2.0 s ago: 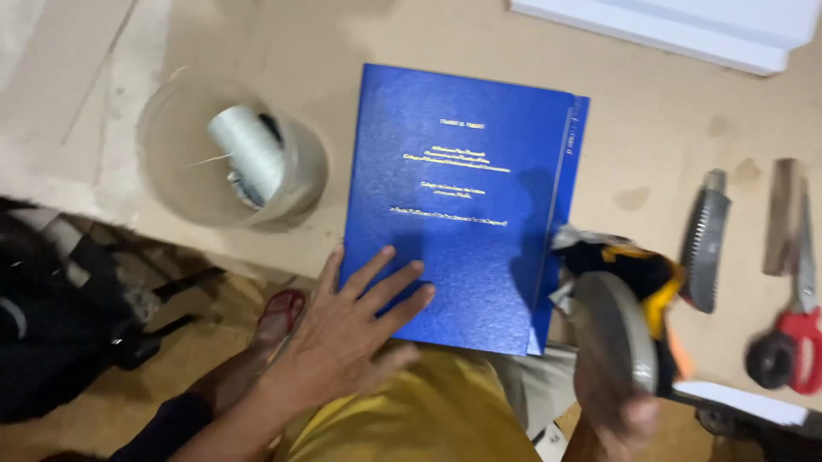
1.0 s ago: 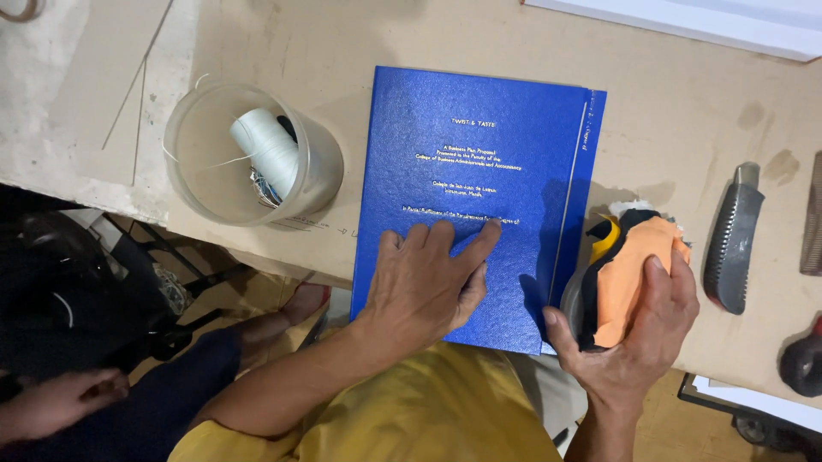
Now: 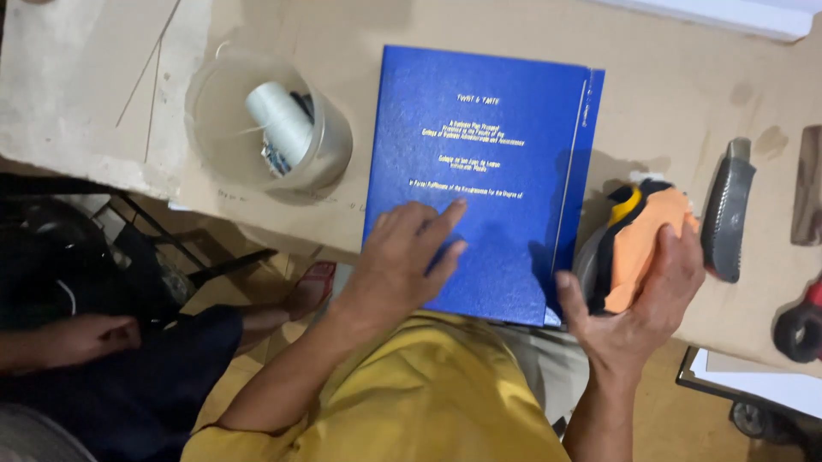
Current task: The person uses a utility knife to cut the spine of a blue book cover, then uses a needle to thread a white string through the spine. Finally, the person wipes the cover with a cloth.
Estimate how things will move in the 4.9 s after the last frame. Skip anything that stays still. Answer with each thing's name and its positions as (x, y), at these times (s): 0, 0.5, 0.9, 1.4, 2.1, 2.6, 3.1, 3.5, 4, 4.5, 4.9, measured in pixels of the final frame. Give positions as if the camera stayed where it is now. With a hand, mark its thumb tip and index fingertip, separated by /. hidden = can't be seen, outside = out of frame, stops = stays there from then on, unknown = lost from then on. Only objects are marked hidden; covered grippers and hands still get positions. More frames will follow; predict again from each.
orange and black cloth-wrapped pressing pad: (637, 249) (645, 260) (493, 120) outside stops
translucent plastic cup: (270, 128) (270, 128) (270, 128) (344, 156) (316, 122) (264, 73) stops
spool of white thread: (281, 123) (281, 123) (281, 123) (321, 153) (393, 123) (455, 92) (268, 89) stops
long metal needle: hidden hidden hidden hidden hidden hidden hidden (372, 167) (390, 178) (481, 192) (560, 205)
left hand: (462, 245)/(463, 205) (460, 318)/(467, 276) (308, 239)/(217, 217) (362, 195)/(241, 139) (353, 224)/(192, 106) (267, 216)/(289, 178) (341, 241)/(338, 236) (351, 182)/(351, 182) (370, 190)/(369, 188) (398, 236)/(409, 239) (523, 366)/(532, 291)
right hand: (561, 270)/(668, 229) (572, 261)/(675, 235) (453, 176)/(513, 80) (414, 108)/(409, 108) (395, 168)/(401, 82) (492, 115)/(505, 163) (423, 248)/(424, 205) (493, 253)/(501, 211) (491, 247)/(503, 202) (493, 271)/(525, 224) (641, 304)/(608, 302)

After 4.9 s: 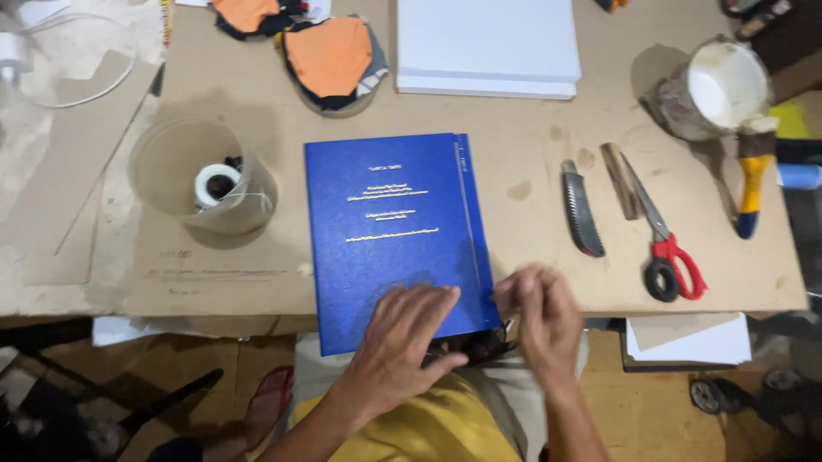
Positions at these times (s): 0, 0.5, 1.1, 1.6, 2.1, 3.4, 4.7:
blue hardbound book cover: (398, 239) (406, 242) (370, 229) (351, 227) stops
long metal needle: (464, 234) (540, 228) stops
gray utility knife: (582, 209) (578, 198) (603, 248) (529, 326) (506, 337) (490, 337) (490, 336)
left hand: (469, 359)/(456, 294) (384, 355)/(415, 346) (349, 348)/(402, 305) (439, 331)/(428, 283) (433, 327)/(441, 288) (427, 323)/(445, 283) (420, 318)/(443, 283)
right hand: (530, 277)/(512, 287) (579, 210)/(594, 198) (620, 244)/(589, 257) (521, 342)/(526, 306) (492, 351)/(505, 313) (481, 343)/(491, 312) (475, 345)/(484, 309)

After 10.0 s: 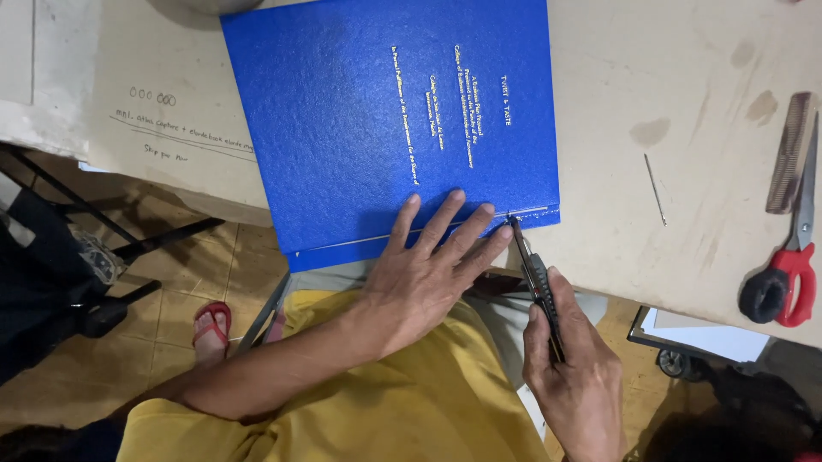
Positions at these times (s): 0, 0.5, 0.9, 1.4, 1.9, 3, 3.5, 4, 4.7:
blue hardbound book cover: (396, 121) (396, 121) (398, 122) (417, 174) (438, 107) (427, 82) stops
gray utility knife: (542, 296) (543, 300) (602, 311) (596, 311) (585, 319) (470, 276) (464, 277) (460, 278) (455, 284)
left hand: (463, 272)/(505, 231) (458, 271)/(507, 231) (447, 265)/(499, 240) (445, 318)/(463, 312) (375, 225)/(419, 242) (402, 253)/(408, 227) (395, 253)/(406, 225) stops
right hand: (534, 318)/(557, 276) (534, 324)/(558, 280) (593, 326)/(628, 296) (585, 325)/(607, 293) (573, 332)/(598, 296) (469, 295)/(481, 259) (460, 297)/(474, 258) (453, 302)/(466, 259) (453, 305)/(459, 261)

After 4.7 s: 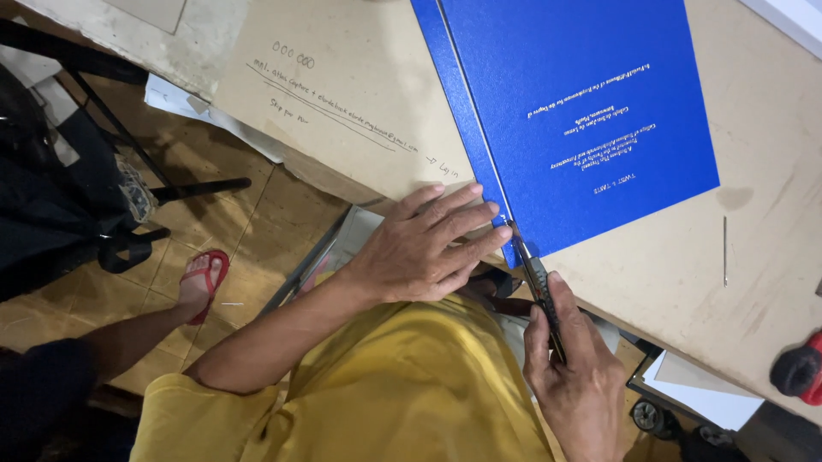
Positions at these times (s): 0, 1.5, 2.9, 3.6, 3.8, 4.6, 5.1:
blue hardbound book cover: (568, 105) (568, 105) (568, 105) (596, 168) (596, 184) (607, 178) (607, 178)
gray utility knife: (543, 298) (530, 288) (535, 293) (627, 389) (620, 386) (596, 354) (598, 351)
left hand: (480, 252)/(509, 231) (471, 255)/(504, 234) (473, 260)/(502, 233) (552, 295)/(578, 256) (560, 307)/(581, 275) (562, 309)/(592, 273) (561, 309)/(591, 274)
right hand: (533, 317)/(554, 277) (524, 319)/(545, 283) (533, 322)/(549, 280) (635, 390)/(648, 348) (616, 392)/(659, 351) (567, 351)/(576, 326) (566, 343)/(580, 317)

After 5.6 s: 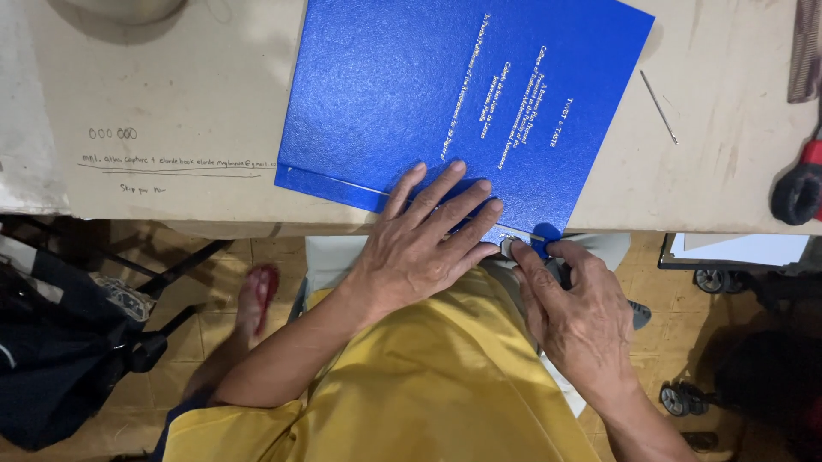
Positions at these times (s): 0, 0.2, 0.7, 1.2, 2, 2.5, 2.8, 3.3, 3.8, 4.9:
blue hardbound book cover: (459, 104) (459, 104) (459, 104) (459, 104) (459, 104) (459, 104) (459, 104) (459, 104) (459, 104) (462, 168)
gray utility knife: (552, 268) (552, 268) (551, 266) (549, 266) (547, 263) (600, 293) (588, 300) (580, 290) (574, 280) (791, 55)
left hand: (500, 247)/(502, 205) (500, 247)/(500, 206) (499, 246)/(501, 204) (500, 245)/(498, 205) (500, 243)/(498, 204) (493, 239)/(498, 206) (542, 274)/(560, 244) (588, 243)/(598, 217) (578, 219)/(584, 212) (327, 268)/(334, 262)
right hand: (522, 272)/(517, 244) (522, 272)/(517, 245) (521, 271)/(517, 244) (521, 271)/(516, 243) (527, 270)/(509, 236) (567, 277)/(563, 240) (613, 270)/(594, 226) (602, 259)/(585, 209) (589, 250)/(576, 202) (600, 166)/(647, 97)

